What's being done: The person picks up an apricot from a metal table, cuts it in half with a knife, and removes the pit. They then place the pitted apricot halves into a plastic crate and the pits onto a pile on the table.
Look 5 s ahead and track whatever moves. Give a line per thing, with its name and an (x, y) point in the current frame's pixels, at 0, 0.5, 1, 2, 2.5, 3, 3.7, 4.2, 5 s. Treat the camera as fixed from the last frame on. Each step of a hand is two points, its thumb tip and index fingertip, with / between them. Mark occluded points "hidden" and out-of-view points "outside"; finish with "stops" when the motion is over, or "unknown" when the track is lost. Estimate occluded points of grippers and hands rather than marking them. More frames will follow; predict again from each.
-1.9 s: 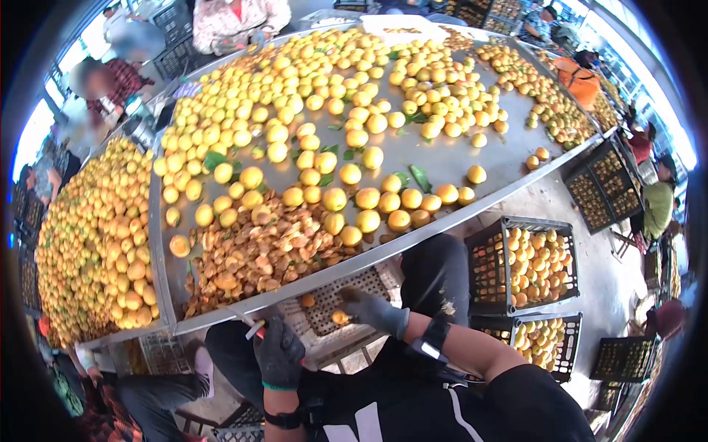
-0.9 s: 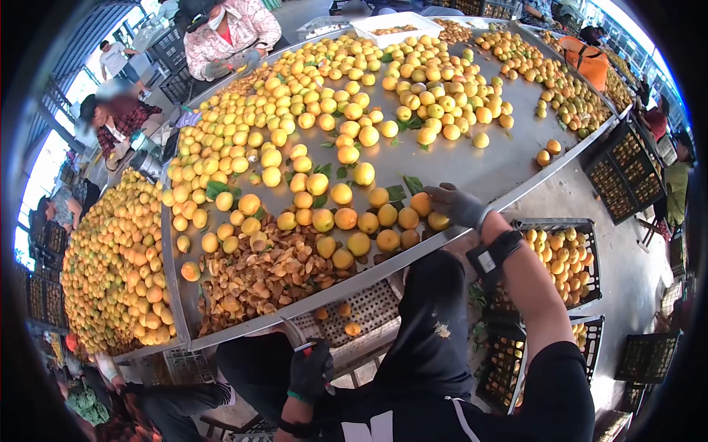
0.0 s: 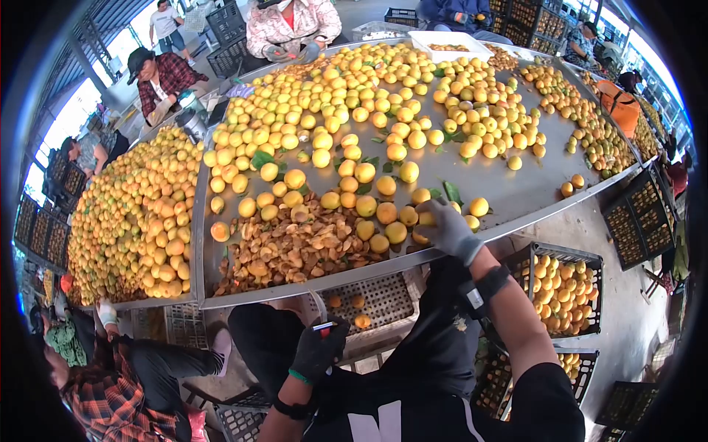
curved knife with red handle: (323, 325) (326, 333) (336, 340) (358, 353) (358, 352) (359, 343) (361, 348) (350, 346) (328, 336)
yellow-orange apricot: (408, 215) (385, 212) (367, 289) (366, 354) (363, 346) (372, 340) (370, 350) (362, 347) (363, 325)
left hand: (344, 327)/(346, 328) (343, 338)/(341, 335) (338, 317)/(330, 313) (335, 362)/(338, 349) (349, 362)/(347, 349) (369, 376)/(352, 346) (373, 377)/(379, 365) (367, 361)/(355, 334) (339, 348)/(318, 322)
right hand: (421, 232)/(421, 208) (389, 218)/(387, 198) (366, 297)/(353, 272) (360, 375)/(352, 349) (353, 365)/(355, 338) (364, 363)/(357, 331) (363, 363)/(361, 339) (360, 368)/(350, 332) (361, 341)/(355, 310)

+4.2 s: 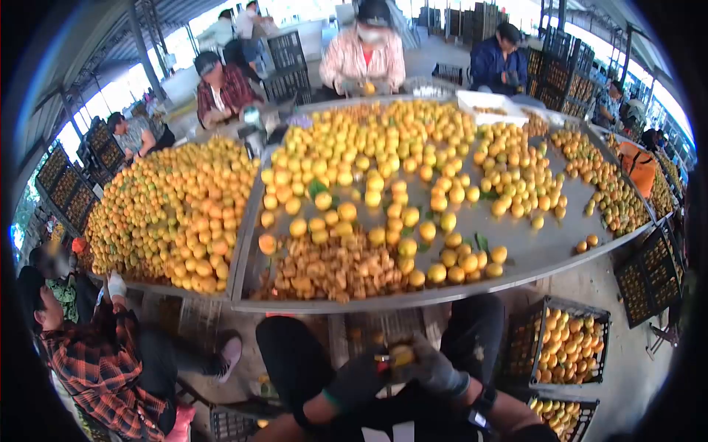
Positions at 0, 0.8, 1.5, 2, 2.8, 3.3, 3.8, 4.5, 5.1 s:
curved knife with red handle: (384, 359) (370, 344) (385, 370) (381, 372) (378, 349) (376, 347) (374, 353) (374, 353) (374, 363)
yellow-orange apricot: (400, 356) (403, 338) (410, 350) (404, 352) (389, 336) (384, 334) (383, 337) (383, 342) (387, 359)
left hand: (397, 373)/(389, 349) (378, 356)/(364, 330) (381, 375)/(379, 360) (375, 380)/(376, 361) (380, 360)/(376, 354) (377, 358)/(371, 342) (373, 358)/(367, 344) (373, 360)/(368, 350) (389, 377)/(377, 338)
right hand: (397, 373)/(391, 342) (401, 350)/(398, 325) (406, 372)/(408, 340) (401, 373)/(401, 341) (392, 340)/(388, 321) (383, 342)/(379, 324) (388, 343)/(375, 330) (390, 340)/(377, 334) (388, 354)/(376, 353)

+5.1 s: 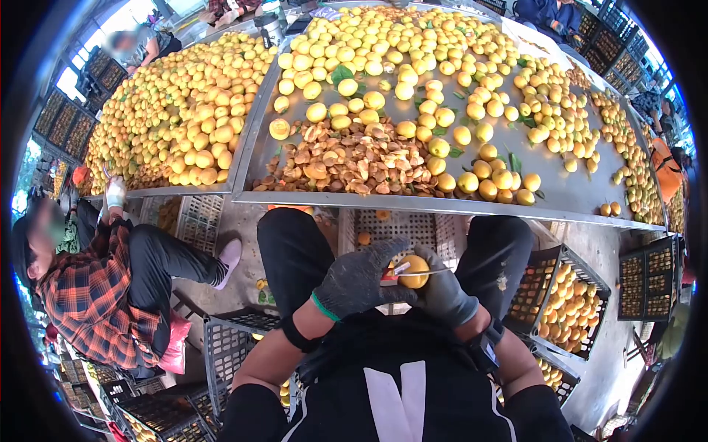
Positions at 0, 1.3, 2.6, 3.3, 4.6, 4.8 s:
curved knife with red handle: (398, 274) (386, 238) (375, 238) hidden (322, 237) (285, 232)
yellow-orange apricot: (412, 271) (417, 254) (423, 252) hidden hidden (400, 269)
left hand: (414, 295)/(405, 242) (416, 246)/(416, 234) (391, 247)/(378, 230) (373, 248)/(375, 242) (358, 238)/(362, 214) (334, 223)/(336, 243)
right hand: (416, 265)/(398, 262) (433, 236)/(416, 229) (422, 237)/(421, 224) (395, 204)/(381, 200) (382, 290)/(371, 280) (407, 248)/(383, 248)

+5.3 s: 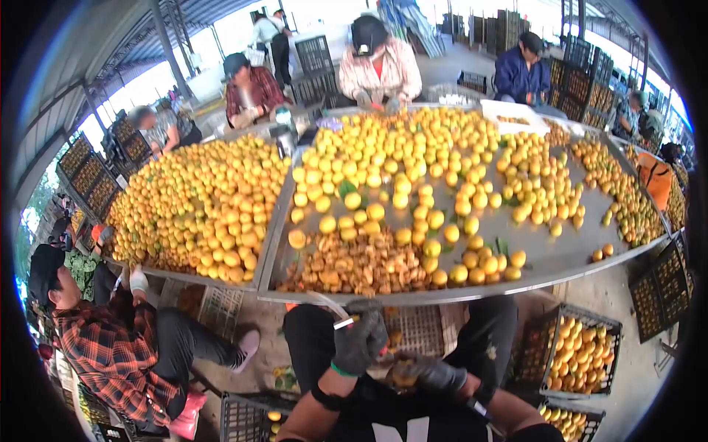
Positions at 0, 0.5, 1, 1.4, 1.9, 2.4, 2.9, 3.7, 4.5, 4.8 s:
curved knife with red handle: (343, 320) (353, 315) (361, 318) (359, 327) (361, 320) (358, 301) (334, 285) (326, 305) (346, 310) (353, 315)
yellow-orange apricot: (403, 372) (401, 358) (412, 368) (411, 373) (403, 375) (404, 352) (396, 331) stops
yellow apricot: hidden hidden (450, 232) (450, 232) (450, 232) (450, 232) (450, 232) (450, 232) (439, 220) (447, 238)
left hand: (373, 315)/(375, 310) (390, 310)/(387, 325) (387, 312)/(390, 307) (384, 322)/(387, 318) (387, 318)/(393, 317) (375, 291)/(381, 292) (353, 275)/(359, 270) (340, 300)/(346, 300) (363, 311)/(367, 310) (369, 315)/(373, 317)
right hand: (399, 368)/(384, 367) (402, 372)/(395, 355) (405, 364)/(401, 348) (403, 368)/(400, 355) (395, 369)/(388, 367) (406, 341)/(397, 337) (389, 316)/(385, 313) (408, 329)/(404, 330) (433, 232)/(436, 211) (442, 262)/(429, 236)

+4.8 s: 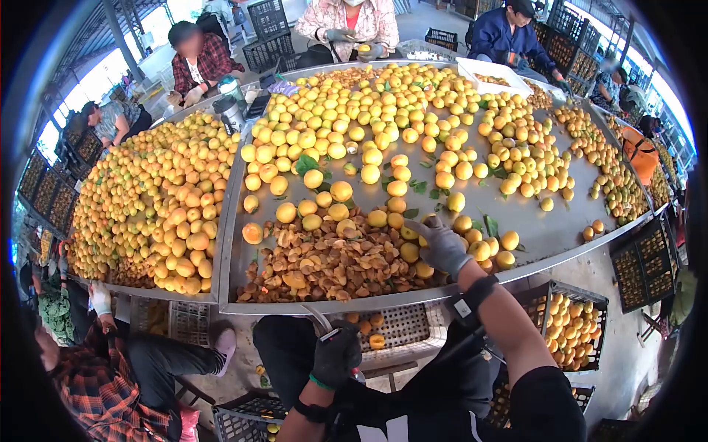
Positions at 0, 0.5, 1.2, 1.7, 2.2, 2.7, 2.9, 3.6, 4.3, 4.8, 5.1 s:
curved knife with red handle: (329, 333) (343, 345) (342, 353) (344, 349) (367, 347) (380, 370) (380, 371) (404, 384) (406, 376) (400, 385) (403, 374)
yellow apricot: hidden hidden hidden (437, 247) (428, 326) (423, 357) (417, 357) (409, 382) (416, 372) (415, 387) (413, 374)
left hand: (348, 330)/(352, 332) (365, 351)/(367, 345) (363, 354)/(364, 351) (364, 350)/(368, 348) (373, 348)/(365, 345) (390, 391)/(390, 381) (391, 386)/(382, 370) (384, 387)/(387, 375) (409, 398)/(394, 368) (402, 402)/(396, 374) (402, 390)/(395, 361)
right hand: (427, 252)/(410, 222) (432, 253)/(434, 241) (422, 257)/(410, 248) (440, 252)/(434, 232) (442, 318)/(413, 301) (439, 345)/(416, 340) (435, 337)/(409, 341) (402, 398)/(403, 372) (424, 377)/(404, 357) (400, 400)/(408, 373) (411, 387)/(404, 366)

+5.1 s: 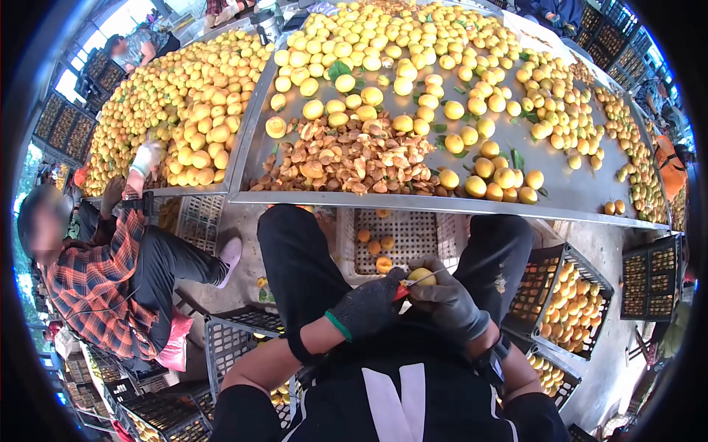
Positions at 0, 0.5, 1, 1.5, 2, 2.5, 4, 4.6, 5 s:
curved knife with red handle: (409, 284) (374, 229) (393, 282) (371, 283) (366, 255) (389, 284) (398, 262) (394, 261) (366, 257)
yellow apricot: (421, 281) (445, 252) (424, 264) (448, 175) (436, 203) (424, 269) (418, 250) (410, 248) (416, 251)
left hand: (405, 303)/(403, 268) (388, 258)/(385, 241) (396, 292)/(389, 269) (383, 299)/(380, 286) (376, 270)/(369, 259) (390, 297)/(388, 276) (400, 281)/(393, 265) (388, 270)/(385, 263) (379, 277)/(367, 243)
right hand: (417, 293)/(413, 270) (467, 247)/(434, 234) (411, 277)/(417, 249) (436, 196)/(439, 154) (418, 231)/(422, 188) (404, 296)/(416, 258) (410, 260)/(409, 238) (424, 241)/(400, 240) (437, 227)/(408, 241)

